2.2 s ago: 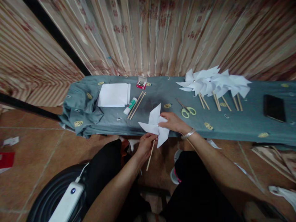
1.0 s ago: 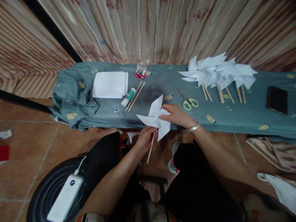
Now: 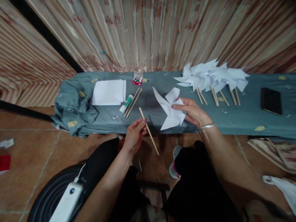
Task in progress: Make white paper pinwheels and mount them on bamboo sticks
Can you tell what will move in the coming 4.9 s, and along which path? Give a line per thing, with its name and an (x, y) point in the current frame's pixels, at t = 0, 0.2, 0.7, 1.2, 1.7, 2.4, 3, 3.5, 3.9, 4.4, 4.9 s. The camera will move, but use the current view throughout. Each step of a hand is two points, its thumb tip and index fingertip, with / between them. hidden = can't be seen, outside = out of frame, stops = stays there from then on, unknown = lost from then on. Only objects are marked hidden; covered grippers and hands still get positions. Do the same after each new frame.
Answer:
white paper pinwheel: (170, 109) (176, 104) (184, 102) (185, 102) (179, 106) (161, 125) (161, 131) (161, 132) (161, 133) (164, 131) (164, 131)
bamboo stick: (149, 131) (146, 119) (149, 125) (151, 125) (154, 122) (155, 120) (156, 125) (156, 126) (157, 127) stops
left hand: (148, 121)/(146, 121) (144, 114)/(140, 114) (151, 124)/(146, 124) (154, 130)/(152, 124) (155, 127)/(154, 124) (153, 128)/(154, 129) (156, 132)/(158, 128) (155, 129)/(156, 128) (154, 131)/(156, 130) (155, 131)/(156, 132) (155, 131)/(156, 132)
right hand: (171, 108)/(172, 106) (177, 104)/(176, 102) (184, 102)/(182, 100) (185, 103)/(183, 101) (179, 105)/(177, 103) (169, 127)/(163, 114) (166, 131)/(162, 110) unknown

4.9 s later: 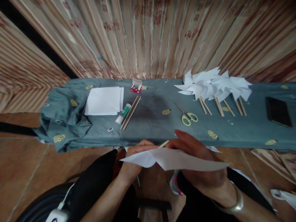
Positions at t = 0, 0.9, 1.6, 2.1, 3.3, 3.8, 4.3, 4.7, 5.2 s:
white paper pinwheel: (170, 158) (158, 132) (154, 127) (153, 127) (151, 129) (151, 130) stops
bamboo stick: (162, 146) hidden (147, 166) (150, 165) (148, 164) (149, 164) stops
left hand: (158, 152)/(158, 153) (151, 146)/(153, 151) (157, 146)/(154, 143) (156, 143)/(154, 142) (153, 150)/(152, 149) (153, 149)/(152, 147) (153, 149)/(153, 148) stops
right hand: (176, 155)/(174, 132) (159, 135)/(161, 127) (156, 129)/(155, 119) (155, 127)/(155, 114) (155, 128)/(150, 122) (152, 128)/(150, 128) (135, 120)/(136, 109) (131, 124)/(133, 112) (130, 126)/(132, 112)

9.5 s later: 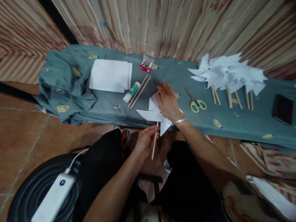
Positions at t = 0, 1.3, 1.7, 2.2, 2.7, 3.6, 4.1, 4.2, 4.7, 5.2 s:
white paper pinwheel: (160, 113) (160, 113) (160, 113) (160, 113) (159, 112) (159, 109) (166, 101) (167, 101) (171, 95) (170, 92)
bamboo stick: (155, 139) (156, 140) (156, 141) (157, 140) (156, 140) (155, 140) (155, 123) (153, 119) (152, 101) hidden
left hand: (159, 128)/(158, 127) (159, 128)/(159, 127) (160, 128)/(160, 127) (160, 128)/(160, 126) (160, 126)/(159, 126) (164, 126)/(160, 124) (169, 112)/(164, 112) (169, 110)/(164, 110) (157, 100)/(158, 99) (166, 85)/(167, 85)
right hand: (157, 93)/(156, 88) (150, 93)/(153, 89) (167, 87)/(162, 90) (166, 88)/(160, 93) (164, 99)/(160, 100) (168, 102)/(165, 103) (176, 98)/(177, 92) (178, 97)/(179, 92) (182, 92)/(181, 88) (181, 92)/(181, 88)

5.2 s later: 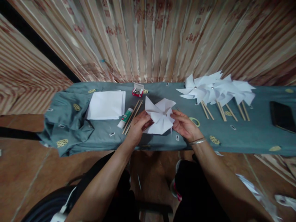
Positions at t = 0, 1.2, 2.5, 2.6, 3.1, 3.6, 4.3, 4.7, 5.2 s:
white paper pinwheel: (162, 115) (158, 115) (155, 116) (155, 116) (153, 120) (153, 119) (151, 118) (150, 116) (148, 113)
left hand: (152, 115)/(156, 112) (157, 120)/(155, 116) (154, 119)/(152, 116) (155, 119)/(152, 116) (158, 122)/(155, 118) (157, 122)/(154, 118) (155, 119)/(152, 117) (152, 117)/(148, 115) (151, 116)/(146, 114)
right hand: (170, 116)/(170, 111) (164, 116)/(165, 110) (166, 109)/(164, 108) (165, 112)/(161, 110) (160, 120)/(155, 117) (159, 120)/(154, 118) (158, 125)/(151, 119) (178, 109)/(174, 105) (174, 104)/(172, 102)

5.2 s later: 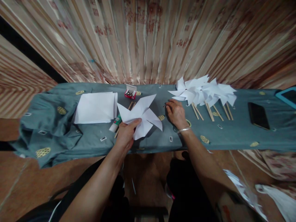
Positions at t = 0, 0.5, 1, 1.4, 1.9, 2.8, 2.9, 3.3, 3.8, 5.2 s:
white paper pinwheel: (142, 116) (141, 117) (140, 116) (135, 113) (134, 112) (141, 117) (142, 119) (143, 120) stops
left hand: (144, 119)/(139, 117) (144, 119)/(139, 117) (142, 118)/(138, 116) (137, 115)/(132, 114) (136, 115)/(131, 113) (143, 118)/(140, 115) (144, 119)/(142, 116) (146, 120)/(143, 117) (147, 121)/(144, 117) (148, 121)/(146, 117)
right hand: (167, 106)/(165, 105) (165, 108)/(163, 106) (162, 111)/(159, 113) (159, 119)/(156, 120) (159, 118)/(157, 119) (152, 121)/(151, 122) (149, 123)/(148, 124) (148, 123)/(147, 122) (149, 122)/(148, 123) (148, 123)/(152, 119)

